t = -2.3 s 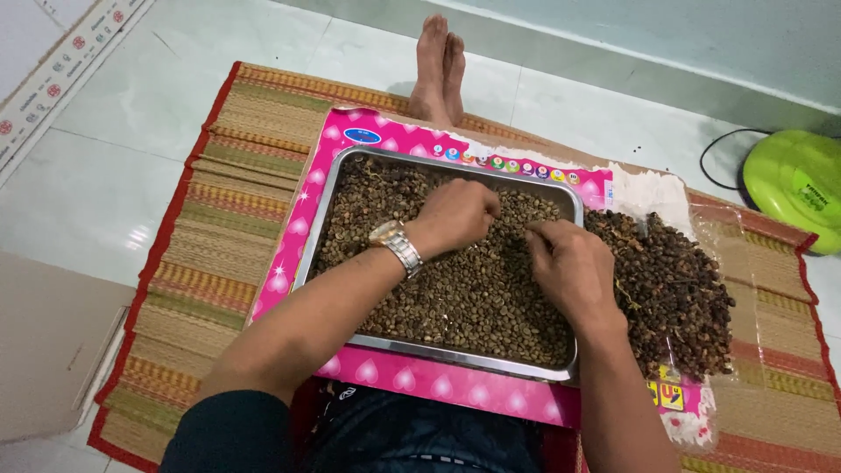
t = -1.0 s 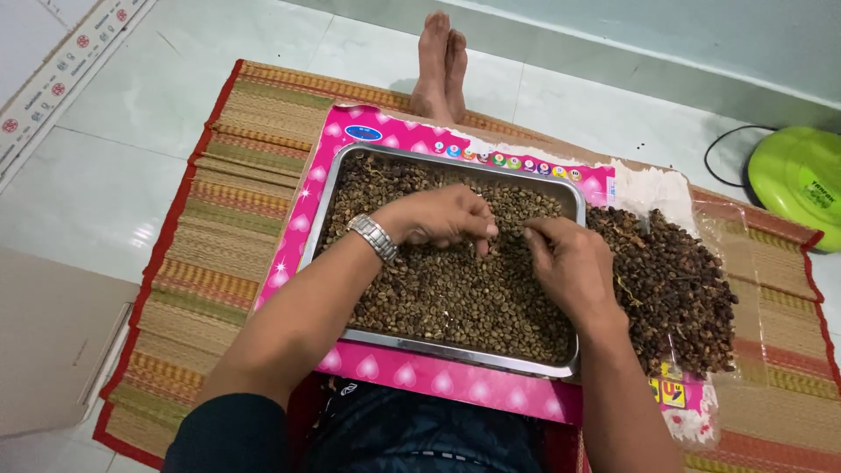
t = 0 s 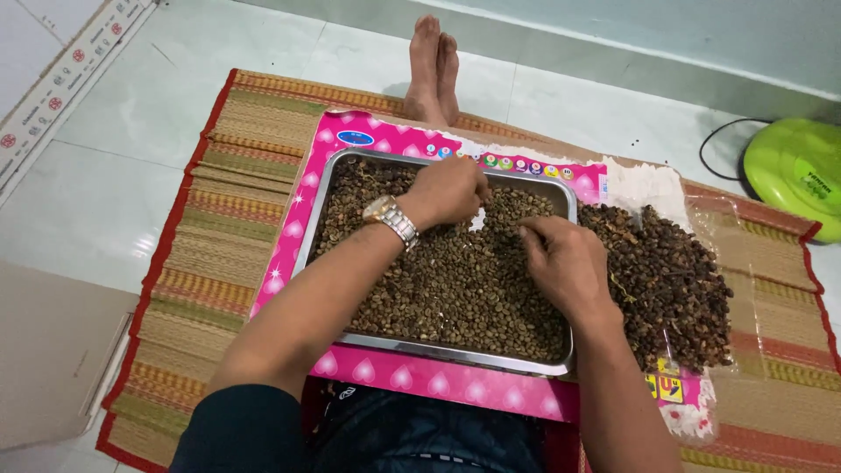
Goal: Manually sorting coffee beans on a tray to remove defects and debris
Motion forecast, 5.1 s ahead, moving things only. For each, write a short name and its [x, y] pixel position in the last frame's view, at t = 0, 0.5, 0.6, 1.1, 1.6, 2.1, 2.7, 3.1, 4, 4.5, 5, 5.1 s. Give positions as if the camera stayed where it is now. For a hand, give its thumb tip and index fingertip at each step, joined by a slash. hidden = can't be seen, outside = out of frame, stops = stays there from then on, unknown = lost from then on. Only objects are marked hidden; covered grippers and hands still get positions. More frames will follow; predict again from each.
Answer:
left hand: [473, 200]/[478, 205] [478, 198]/[475, 200] [479, 199]/[475, 202] [480, 187]/[471, 189] [482, 203]/[479, 203] [443, 229]/[443, 235] [460, 224]/[444, 229] [466, 219]/[463, 221] [459, 223]/[452, 232] [454, 207]/[450, 211] [462, 205]/[452, 210] [453, 214]/[450, 213]
right hand: [528, 224]/[523, 219] [528, 225]/[523, 220] [527, 226]/[523, 222] [528, 228]/[523, 221] [532, 227]/[526, 221] [529, 227]/[525, 221] [528, 231]/[524, 224] [525, 234]/[519, 226] [506, 221]/[503, 214] [497, 209]/[499, 200] [506, 217]/[501, 211] [507, 217]/[501, 211]

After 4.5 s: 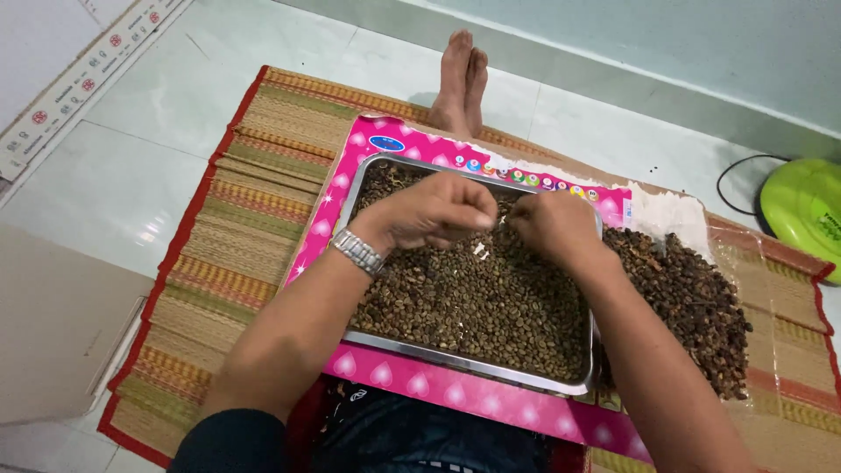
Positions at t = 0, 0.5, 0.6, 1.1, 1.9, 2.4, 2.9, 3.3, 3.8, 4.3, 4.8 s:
left hand: [489, 220]/[484, 223] [492, 218]/[480, 223] [481, 226]/[477, 225] [464, 225]/[466, 231] [465, 211]/[466, 215] [467, 219]/[468, 223] [467, 220]/[468, 226] [467, 221]/[467, 224] [475, 219]/[479, 220] [495, 215]/[490, 215] [500, 214]/[497, 217]
right hand: [521, 224]/[524, 216] [530, 233]/[525, 227] [531, 234]/[525, 227] [516, 220]/[513, 217] [577, 180]/[573, 179] [513, 217]/[507, 209] [503, 221]/[505, 215] [508, 210]/[509, 213] [523, 209]/[518, 206] [514, 217]/[513, 211] [575, 170]/[580, 174]

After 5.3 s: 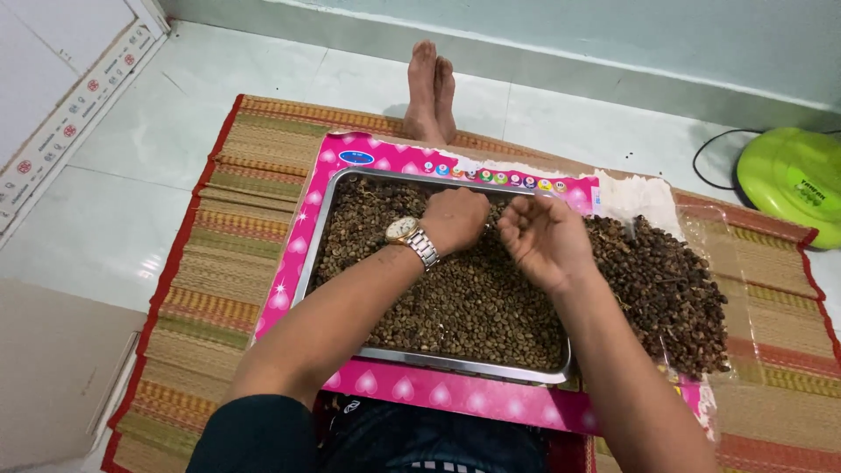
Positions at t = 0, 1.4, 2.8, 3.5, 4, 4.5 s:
left hand: [472, 213]/[467, 224] [439, 215]/[445, 215] [416, 243]/[418, 244] [365, 321]/[370, 313] [393, 294]/[395, 296] [403, 279]/[413, 274]
right hand: [544, 195]/[522, 200] [641, 254]/[634, 240] [488, 272]/[486, 271] [472, 290]/[467, 284] [493, 279]/[487, 275] [452, 304]/[444, 293]

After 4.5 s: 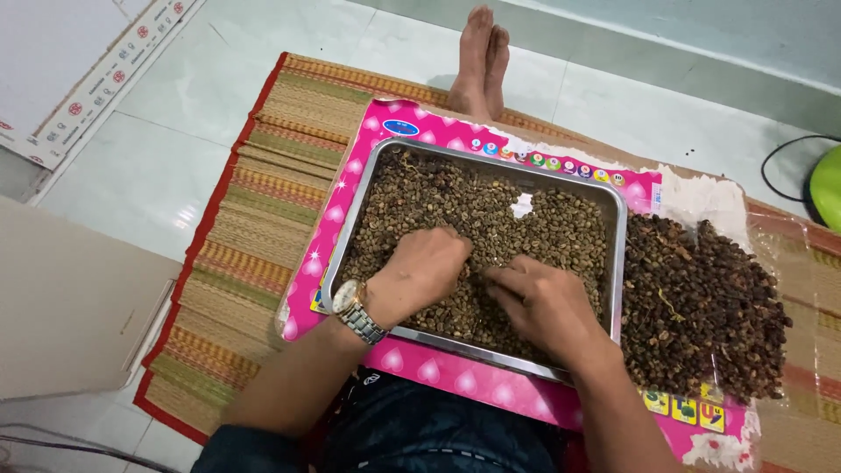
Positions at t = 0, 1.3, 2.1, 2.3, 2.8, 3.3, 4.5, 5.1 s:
left hand: [446, 259]/[456, 255] [444, 241]/[447, 243] [454, 254]/[454, 253] [453, 234]/[456, 237] [449, 258]/[456, 257] [449, 248]/[441, 258] [459, 257]/[461, 253] [448, 249]/[445, 253]
right hand: [496, 291]/[488, 279] [561, 237]/[549, 237] [553, 234]/[531, 256] [504, 266]/[495, 254] [486, 293]/[486, 293] [521, 246]/[511, 235] [504, 276]/[492, 264] [509, 269]/[497, 257]

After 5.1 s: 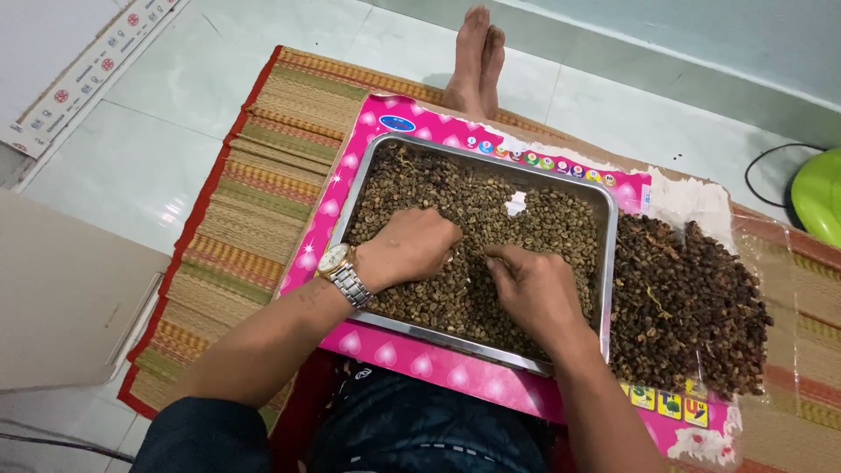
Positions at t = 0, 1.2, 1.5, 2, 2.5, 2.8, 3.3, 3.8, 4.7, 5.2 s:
left hand: [440, 247]/[437, 251] [442, 245]/[442, 250] [438, 220]/[436, 229] [442, 260]/[447, 261] [442, 254]/[439, 259] [432, 251]/[435, 256] [450, 258]/[454, 259] [461, 231]/[461, 240] [462, 230]/[463, 238] [461, 279]/[466, 280]
right hand: [500, 267]/[488, 255] [494, 273]/[487, 267] [500, 258]/[491, 247] [502, 254]/[494, 244] [490, 292]/[485, 282] [479, 290]/[480, 287] [534, 242]/[525, 252] [574, 227]/[562, 238] [585, 218]/[568, 242] [583, 219]/[565, 242]

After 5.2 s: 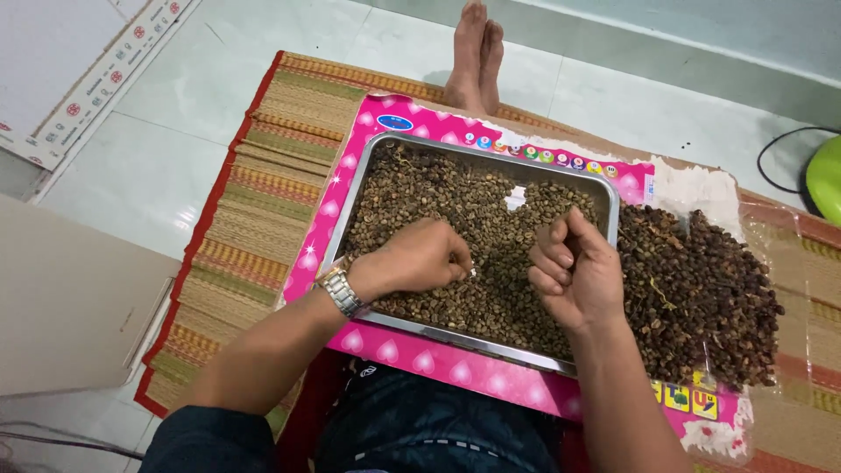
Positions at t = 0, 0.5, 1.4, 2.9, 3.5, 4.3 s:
left hand: [460, 275]/[464, 276] [446, 261]/[435, 273] [455, 240]/[462, 239] [443, 277]/[441, 282] [418, 225]/[425, 241] [460, 274]/[459, 281]
right hand: [580, 210]/[562, 234] [579, 211]/[560, 236] [563, 213]/[540, 241] [494, 260]/[490, 256] [469, 280]/[473, 282] [581, 225]/[570, 227]

